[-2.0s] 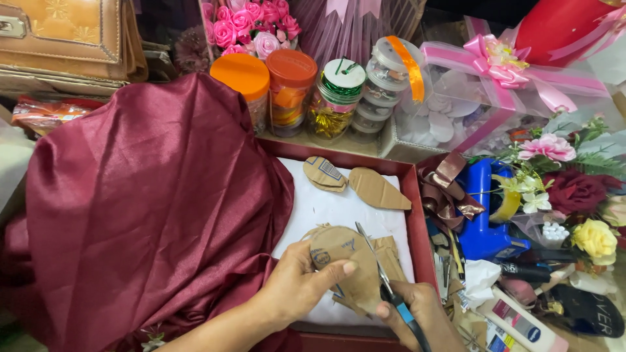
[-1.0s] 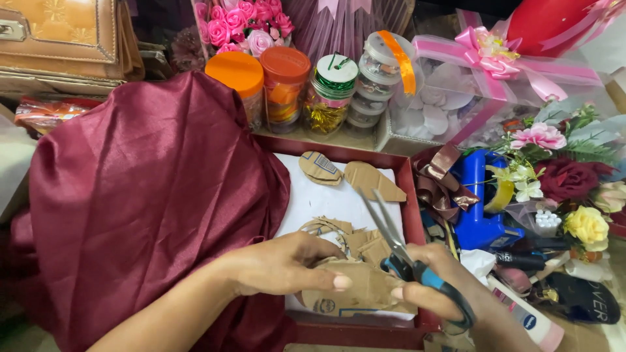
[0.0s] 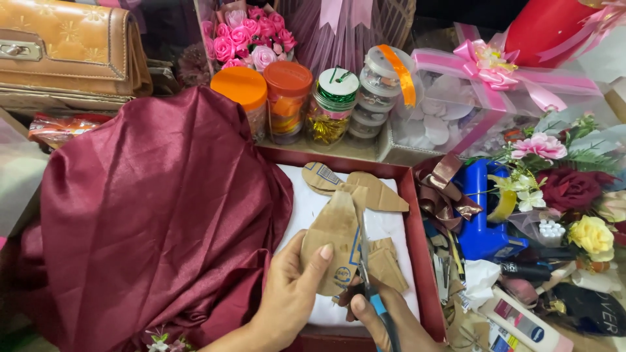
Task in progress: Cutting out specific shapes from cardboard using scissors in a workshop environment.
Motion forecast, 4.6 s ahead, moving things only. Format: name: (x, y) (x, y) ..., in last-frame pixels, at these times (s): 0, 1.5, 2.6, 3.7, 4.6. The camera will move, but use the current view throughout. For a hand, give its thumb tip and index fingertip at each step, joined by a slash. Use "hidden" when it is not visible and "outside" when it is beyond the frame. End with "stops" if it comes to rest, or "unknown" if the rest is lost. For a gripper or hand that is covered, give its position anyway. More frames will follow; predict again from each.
blue-handled scissors: (366, 279) (380, 275) (384, 293) (396, 305) (426, 286)
large cardboard cutout with blue print: (334, 242) (353, 260) (343, 299) (343, 317) (331, 263)
left hand: (329, 248)/(331, 253) (348, 271)/(339, 277) (336, 309)/(340, 301) (328, 325)/(331, 317) (301, 274)/(308, 279)
right hand: (357, 297)/(341, 288) (372, 287)/(345, 286) (391, 322)/(367, 322) (410, 333)/(404, 341) (417, 321)/(425, 326)

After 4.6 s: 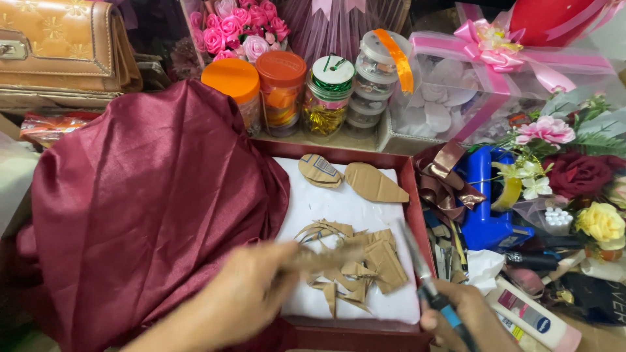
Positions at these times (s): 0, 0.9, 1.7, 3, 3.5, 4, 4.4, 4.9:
blue-handled scissors: (425, 281) (449, 278) (451, 278) (456, 280) (454, 276) (458, 273) (479, 259) (438, 195)
large cardboard cutout with blue print: (323, 259) (386, 183) (373, 180) stops
creased square cardboard piece: (379, 252) (379, 252) (379, 252) (379, 252) (383, 253) (387, 247) (395, 220) (385, 211)
left hand: (294, 271)/(301, 276) (371, 206)/(374, 178) (358, 161)/(370, 154) (377, 266)/(365, 228) (368, 237)/(372, 225) (391, 233)/(385, 223) (380, 194)/(368, 191) (362, 175)/(359, 175)
right hand: (415, 316)/(425, 322) (439, 279)/(432, 289) (439, 287)/(430, 292) (445, 292)/(434, 301) (441, 288)/(440, 308) (443, 287)/(439, 305) (456, 265)/(442, 276) (381, 205)/(387, 191)

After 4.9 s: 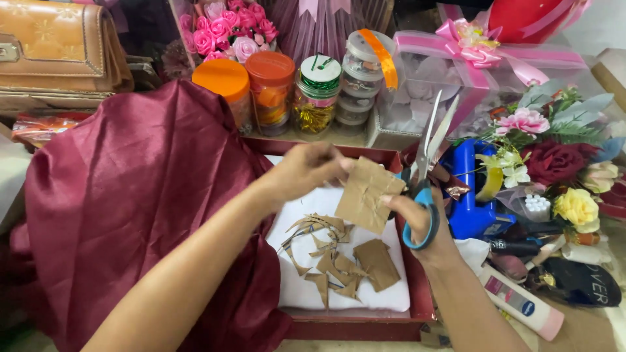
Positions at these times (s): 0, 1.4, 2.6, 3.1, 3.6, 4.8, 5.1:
blue-handled scissors: (422, 181) (440, 174) (428, 180) (429, 179) (429, 182) (426, 183) (423, 191)
small teardrop cardboard template with barcode: hidden (328, 169) (366, 200) (369, 204) (369, 204) (370, 207) (370, 213)
creased square cardboard piece: (370, 194) (391, 179) (383, 194) (377, 191) (373, 190) (373, 194) (372, 199)
left hand: (350, 165)/(348, 167) (324, 162)/(334, 164) (363, 192)/(351, 186) (368, 193)/(365, 180) (369, 213)/(371, 191) (369, 218)/(370, 196) (373, 223)/(376, 202)
right hand: (368, 192)/(374, 179) (395, 188)/(405, 174) (386, 204)/(381, 189) (385, 199)/(385, 187) (386, 197)/(385, 190) (379, 201)/(378, 192) (384, 208)/(386, 202)

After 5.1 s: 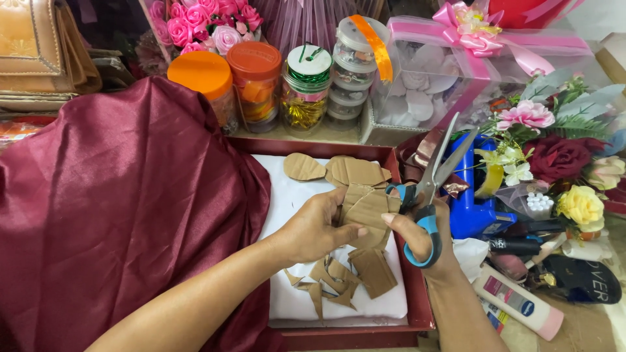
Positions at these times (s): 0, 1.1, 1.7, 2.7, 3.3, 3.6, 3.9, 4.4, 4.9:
blue-handled scissors: (424, 194) (417, 186) (410, 209) (411, 209) (363, 236) (364, 234) (368, 237) (372, 240) (376, 238)
small teardrop cardboard template with barcode: (367, 219) (340, 179) (352, 187) (328, 182) (323, 193) (328, 200) (329, 202) (331, 209) (330, 211)
creased square cardboard piece: (369, 207) (349, 171) (362, 178) (333, 171) (331, 179) (332, 185) (331, 187) (334, 192) (330, 195)
left hand: (370, 230)/(373, 206) (343, 170)/(344, 177) (347, 178)/(354, 184) (324, 178)/(334, 175) (320, 193)/(329, 193) (324, 199)/(331, 196) (325, 203)/(332, 193) (330, 209)/(336, 195) (329, 210)/(334, 196)
right hand: (381, 213)/(384, 206) (386, 199)/(379, 202) (368, 218)/(364, 202) (390, 230)/(371, 224) (345, 267)/(332, 247) (344, 257)/(342, 252) (343, 253)/(346, 264) (351, 260)/(355, 263) (354, 250)/(362, 260)

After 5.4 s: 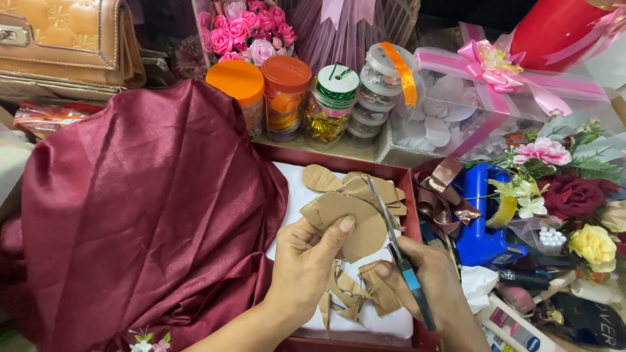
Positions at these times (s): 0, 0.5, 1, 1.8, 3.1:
blue-handled scissors: (396, 249) (381, 252) (389, 258) (397, 281) (410, 270)
small teardrop cardboard template with barcode: (351, 223) (341, 228) (349, 242) (362, 276) (359, 309)
creased square cardboard piece: (350, 210) (339, 216) (345, 230) (366, 260) (367, 286)
left hand: (350, 221)/(359, 209) (340, 224)/(350, 213) (350, 238)/(359, 228) (367, 267)/(375, 271) (362, 302)/(335, 310)
right hand: (376, 263)/(386, 268) (363, 268)/(370, 269) (372, 277)/(385, 287) (380, 301)/(387, 295) (386, 288)/(377, 278)

